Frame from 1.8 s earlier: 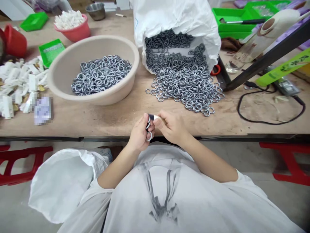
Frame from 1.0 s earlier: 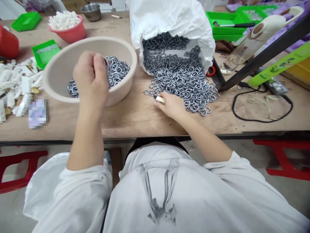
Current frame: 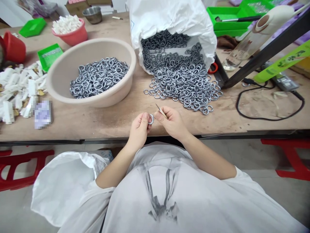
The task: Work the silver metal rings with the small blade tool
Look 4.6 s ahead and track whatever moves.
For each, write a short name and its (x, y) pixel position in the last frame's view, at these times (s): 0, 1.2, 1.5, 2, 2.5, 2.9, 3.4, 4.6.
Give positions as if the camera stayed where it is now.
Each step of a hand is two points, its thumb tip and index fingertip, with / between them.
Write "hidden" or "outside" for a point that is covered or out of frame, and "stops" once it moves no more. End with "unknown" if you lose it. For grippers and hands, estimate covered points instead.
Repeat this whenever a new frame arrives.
small blade tool with pale handle: (162, 112) (155, 112) (153, 123) (154, 99) (150, 105) (154, 120) (158, 98) (164, 102)
handful of silver rings: (151, 119) (148, 117) (146, 119) (146, 125) (135, 117) (148, 118) (148, 124) hidden
silver metal ring: (146, 92) (146, 92) (146, 92) (146, 92) (146, 112) (148, 115) hidden hidden
left hand: (150, 113)/(150, 124) (147, 112)/(149, 121) (147, 112)/(146, 125) (148, 119)/(149, 131) (142, 113)/(143, 115) (149, 110)/(148, 124) (152, 117)/(151, 127) (153, 110)/(149, 113)
right hand: (153, 113)/(155, 120) (149, 112)/(152, 118) (150, 124)/(158, 128) (150, 100)/(155, 100) (142, 106)/(149, 113) (152, 121)/(160, 126) (153, 99)/(157, 100) (161, 104)/(160, 103)

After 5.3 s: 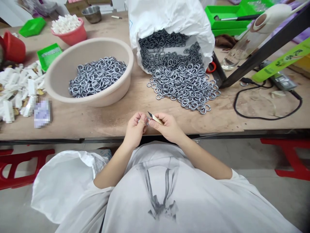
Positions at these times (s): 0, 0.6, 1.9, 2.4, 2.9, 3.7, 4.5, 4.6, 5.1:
small blade tool with pale handle: (155, 118) (153, 124) (158, 110) (155, 122) (160, 95) (158, 101) (158, 114) (159, 102) (163, 92)
handful of silver rings: (145, 122) (147, 122) (155, 120) (149, 120) (143, 125) (143, 124) (152, 128) (153, 131) (142, 124)
left hand: (147, 114)/(145, 121) (150, 115)/(148, 125) (154, 115)/(154, 122) (150, 114)/(148, 124) (147, 116)/(148, 119) (150, 109)/(145, 116) (157, 120)/(152, 130) (156, 122)/(152, 133) (146, 111)/(145, 118)
right hand: (148, 121)/(149, 123) (150, 127)/(158, 130) (152, 111)/(155, 119) (150, 127)/(161, 131) (159, 98)/(162, 95) (154, 104)/(156, 108) (155, 113)/(163, 122) (159, 104)/(164, 110) (158, 97)/(159, 99)

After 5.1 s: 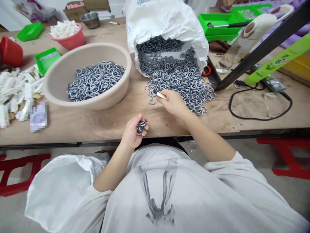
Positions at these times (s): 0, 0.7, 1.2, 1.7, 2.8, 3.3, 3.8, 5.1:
small blade tool with pale handle: (161, 95) (156, 117) (152, 126) (151, 123) (172, 102) (180, 109) (165, 109) (153, 95)
handful of silver rings: (141, 127) (145, 121) (146, 128) (145, 127) (133, 126) (148, 131) (153, 127) (142, 131)
left hand: (144, 114)/(143, 120) (148, 116)/(149, 120) (148, 114)/(146, 125) (148, 117)/(147, 127) (136, 116)/(137, 118) (156, 119)/(153, 125) (159, 124)/(158, 126) (145, 124)/(146, 119)
right hand: (156, 100)/(157, 102) (148, 117)/(152, 123) (148, 129)/(161, 131) (149, 119)/(162, 126) (167, 107)/(170, 104) (179, 112)/(176, 108) (158, 115)/(159, 112) (155, 96)/(156, 93)

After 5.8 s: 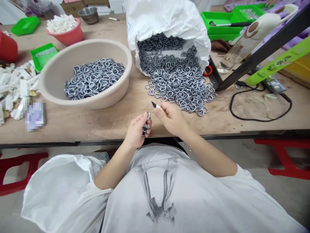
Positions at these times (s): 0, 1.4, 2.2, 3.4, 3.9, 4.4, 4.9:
small blade tool with pale handle: (157, 106) (157, 92) (158, 107) (161, 108) (158, 105) (154, 90) (156, 119)
handful of silver rings: (146, 126) (137, 126) (150, 126) hidden hidden hidden hidden
handful of silver rings: hidden hidden hidden (152, 115) (156, 128) (140, 117) (147, 120)
left hand: (151, 112)/(149, 122) (141, 113)/(142, 116) (156, 116)/(153, 121) (156, 111)/(153, 124) (157, 120)/(150, 135) (142, 115)/(143, 114) (147, 113)/(148, 122)
right hand: (152, 111)/(159, 119) (154, 97)/(156, 100) (153, 113)/(152, 115) (160, 110)/(161, 119) (156, 104)/(161, 113) (150, 95)/(152, 98) (148, 122)/(153, 120)

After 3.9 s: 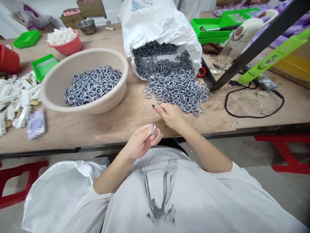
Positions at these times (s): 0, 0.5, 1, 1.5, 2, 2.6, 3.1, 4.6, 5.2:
small blade tool with pale handle: (155, 107) (151, 94) (154, 121) (152, 121) (146, 102) (152, 119) (155, 104) (149, 125) (145, 92)
handful of silver rings: (153, 129) (138, 120) (145, 122) (147, 128) (134, 121) (144, 126) (147, 132) (146, 130) (128, 125)
silver metal ring: hidden hidden (145, 104) (145, 104) (145, 112) (145, 122) hidden hidden hidden
left hand: (153, 122)/(149, 137) (140, 118)/(141, 117) (144, 116)/(146, 125) (148, 124)/(147, 133) (135, 116)/(138, 116) (146, 118)/(145, 127) (148, 124)/(147, 133) (146, 113)/(145, 126) (127, 115)/(127, 119)
right hand: (153, 107)/(159, 116) (148, 98)/(149, 101) (146, 124)/(151, 123) (148, 120)/(158, 128) (146, 105)/(147, 105) (146, 123)/(151, 124) (154, 107)/(158, 111) (146, 127)/(155, 131) (147, 93)/(149, 92)

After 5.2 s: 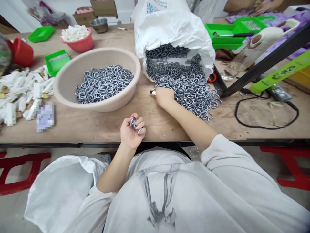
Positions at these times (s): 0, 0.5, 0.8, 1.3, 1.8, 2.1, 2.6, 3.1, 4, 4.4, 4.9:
small blade tool with pale handle: (153, 93) (164, 109) (163, 111) (157, 123) (157, 94) (149, 92) (166, 121) (158, 129) (160, 118) (154, 125) (155, 126)
handful of silver rings: (135, 125) (156, 124) (157, 131) (154, 131) (103, 66) hidden hidden hidden hidden hidden hidden
silver metal ring: hidden hidden hidden hidden hidden hidden (154, 121) (154, 124) (152, 129) (149, 130) hidden
silver metal ring: hidden hidden hidden hidden hidden hidden (164, 102) (164, 102) (151, 118) (151, 121) (153, 123)
left hand: (135, 115)/(134, 119) (157, 113)/(157, 120) (162, 114)/(159, 127) (156, 112)/(155, 127) (108, 67)/(109, 76) (108, 70)/(111, 85) (154, 115)/(154, 125) (153, 116)/(153, 129) (149, 112)/(153, 121) (152, 115)/(149, 128) (154, 120)/(151, 131)
right hand: (155, 94)/(156, 93) (158, 111)/(161, 118) (158, 114)/(157, 118) (156, 125)/(164, 131) (153, 98)/(158, 97) (152, 94)/(152, 94) (156, 124)/(161, 121) (155, 133)/(165, 137) (151, 119)/(153, 121) (154, 127)/(158, 131) (153, 125)/(162, 132)

